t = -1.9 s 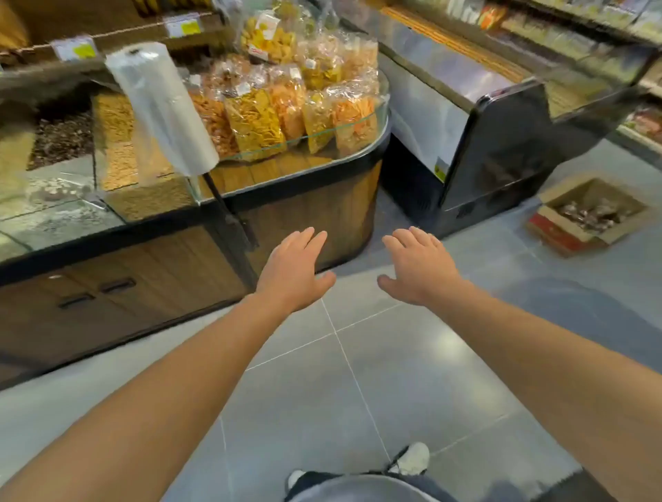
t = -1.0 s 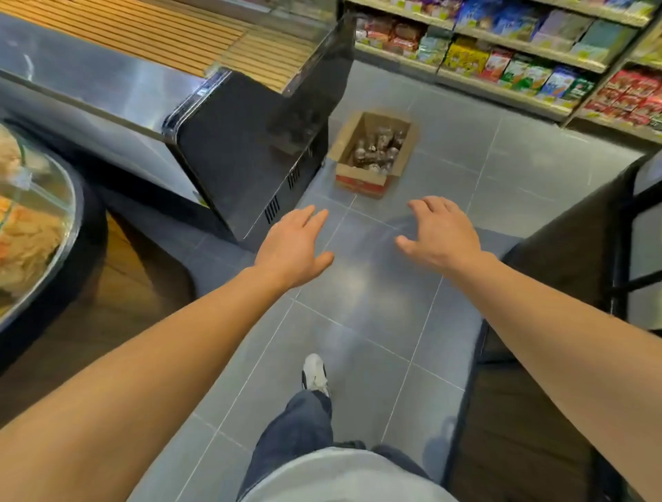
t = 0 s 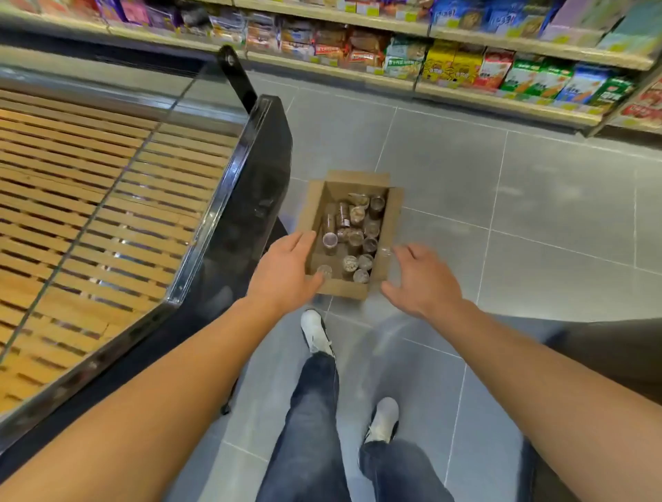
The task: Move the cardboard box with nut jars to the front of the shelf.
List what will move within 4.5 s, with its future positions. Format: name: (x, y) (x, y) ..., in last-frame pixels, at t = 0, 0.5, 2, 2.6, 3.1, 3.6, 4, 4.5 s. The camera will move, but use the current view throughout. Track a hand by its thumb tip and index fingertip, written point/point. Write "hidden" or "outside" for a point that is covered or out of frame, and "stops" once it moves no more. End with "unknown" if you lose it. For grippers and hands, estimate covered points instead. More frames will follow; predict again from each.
open cardboard box: (350, 234) (350, 234) (342, 228) (365, 274) (352, 432) outside outside outside
left hand: (329, 272)/(314, 235) (329, 218)/(323, 199) (296, 226)/(295, 195) (295, 294)/(277, 243) outside/(203, 476) outside outside unknown
right hand: (382, 281)/(395, 247) (362, 226)/(374, 214) (383, 225)/(388, 199) (428, 245)/(419, 200) (418, 359)/(381, 310) outside outside unknown

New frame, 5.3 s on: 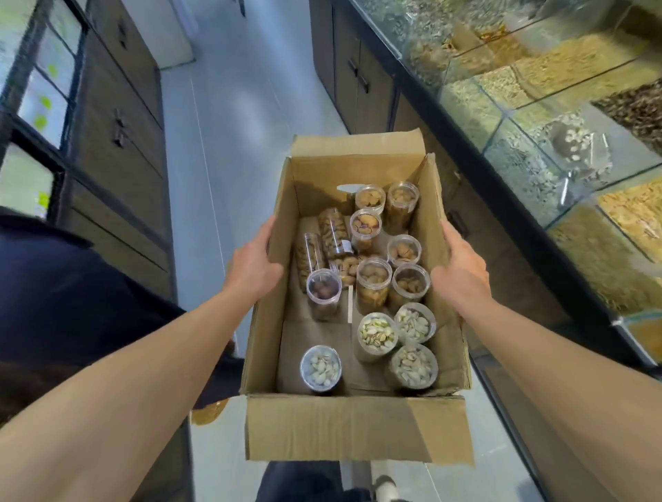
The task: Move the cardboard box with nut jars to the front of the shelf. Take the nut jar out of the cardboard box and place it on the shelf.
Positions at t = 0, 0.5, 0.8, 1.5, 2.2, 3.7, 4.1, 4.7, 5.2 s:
open cardboard box: (357, 292) (325, 155) (324, 121) (307, 123) (320, 167) (331, 176) stops
clear jar of pale seeds: (321, 367) (321, 367) (321, 367) (321, 367) (321, 367) (303, 193) (307, 167) (305, 53) outside
clear jar of pale seeds: (376, 335) (376, 335) (376, 335) (376, 335) (376, 335) (313, 190) (311, 163) (291, 36) outside
left hand: (267, 268)/(272, 213) (268, 133)/(277, 97) (277, 106)/(283, 75) (284, 101)/(298, 89) (310, 144)/(324, 138) (298, 196)/(308, 190) (303, 168)/(313, 164) (306, 49)/(325, 43) outside
right hand: (444, 272)/(445, 212) (383, 147)/(390, 111) (371, 117)/(378, 89) (337, 135)/(352, 118) (330, 183)/(347, 177) (311, 203)/(322, 194) (310, 178)/(323, 172) (301, 70)/(323, 64) outside

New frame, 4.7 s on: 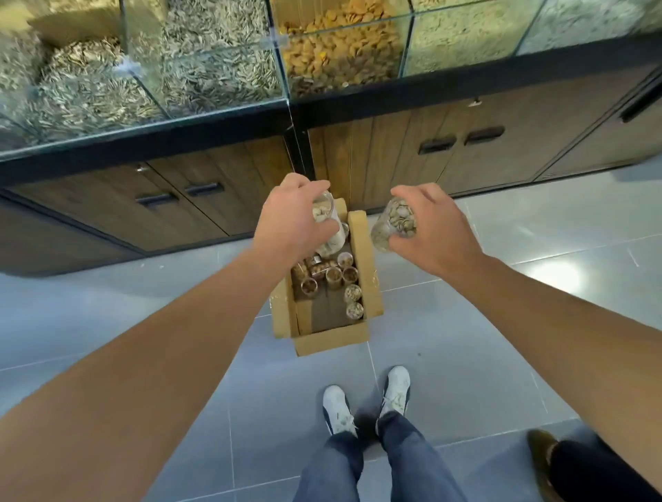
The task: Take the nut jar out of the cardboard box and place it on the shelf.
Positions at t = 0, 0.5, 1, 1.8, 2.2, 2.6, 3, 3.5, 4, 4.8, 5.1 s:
clear jar of pale seeds: (329, 226) (480, 48) outside outside outside outside outside outside outside outside outside
clear jar of pale seeds: (393, 224) outside outside outside outside outside outside outside stops
left hand: (332, 218)/(327, 179) (505, 9)/outside outside outside outside outside outside outside outside outside outside
right hand: (393, 237)/(394, 192) (631, 54)/outside outside outside outside outside outside outside outside outside outside

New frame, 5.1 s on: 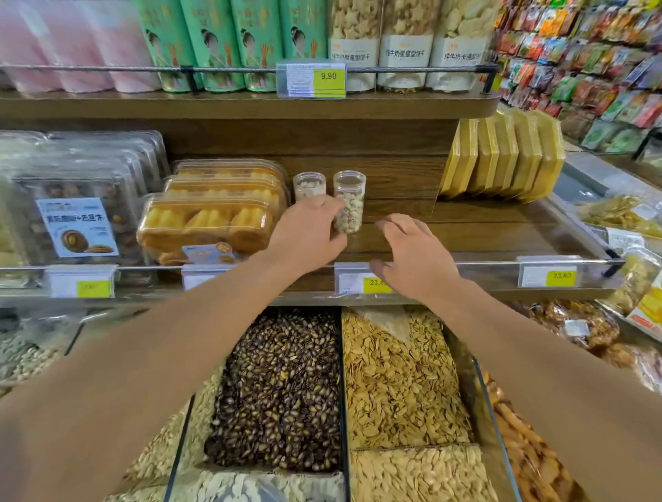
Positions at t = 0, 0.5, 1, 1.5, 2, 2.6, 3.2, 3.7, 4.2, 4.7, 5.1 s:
left hand: (344, 232)/(342, 198) (211, 474)/(218, 404) outside unknown
right hand: (371, 259)/(378, 217) (260, 465)/(272, 392) outside outside outside outside outside outside outside outside outside

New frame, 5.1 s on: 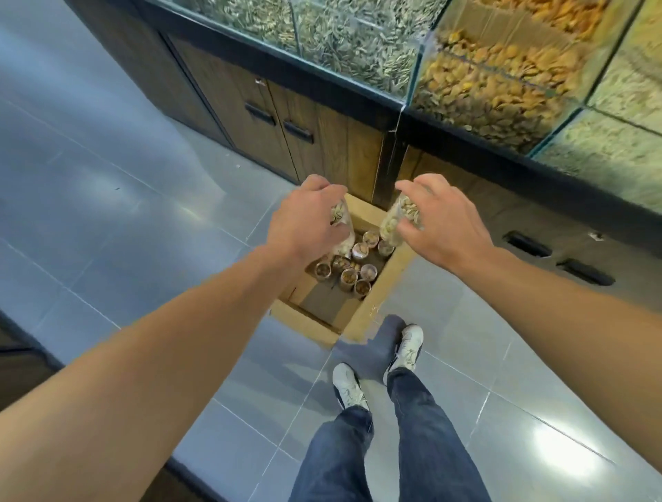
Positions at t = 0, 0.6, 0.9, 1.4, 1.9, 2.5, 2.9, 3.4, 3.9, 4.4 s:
clear jar of pale seeds: (341, 228) (645, 155) outside outside outside outside outside outside outside outside
clear jar of pale seeds: (399, 219) outside outside outside outside outside outside outside stops
left hand: (343, 224)/(344, 187) outside outside outside outside outside outside outside outside outside
right hand: (399, 216)/(399, 181) outside outside outside unknown

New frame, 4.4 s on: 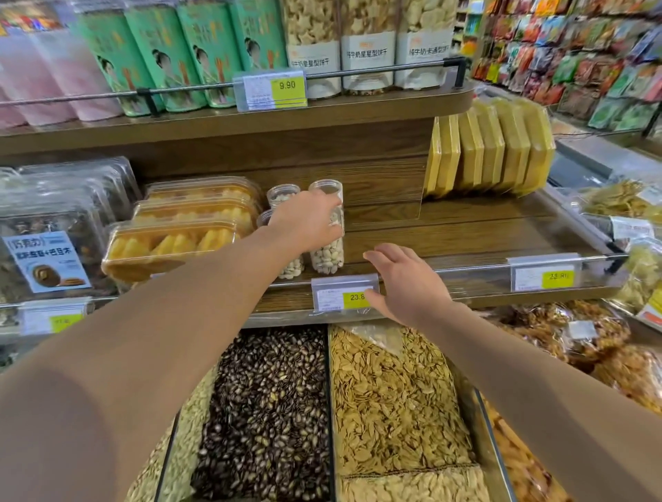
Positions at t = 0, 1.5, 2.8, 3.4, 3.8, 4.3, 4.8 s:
clear jar of pale seeds: (328, 243) hidden hidden hidden hidden hidden (307, 254)
right hand: (363, 288)/(365, 248) outside outside outside outside outside unknown

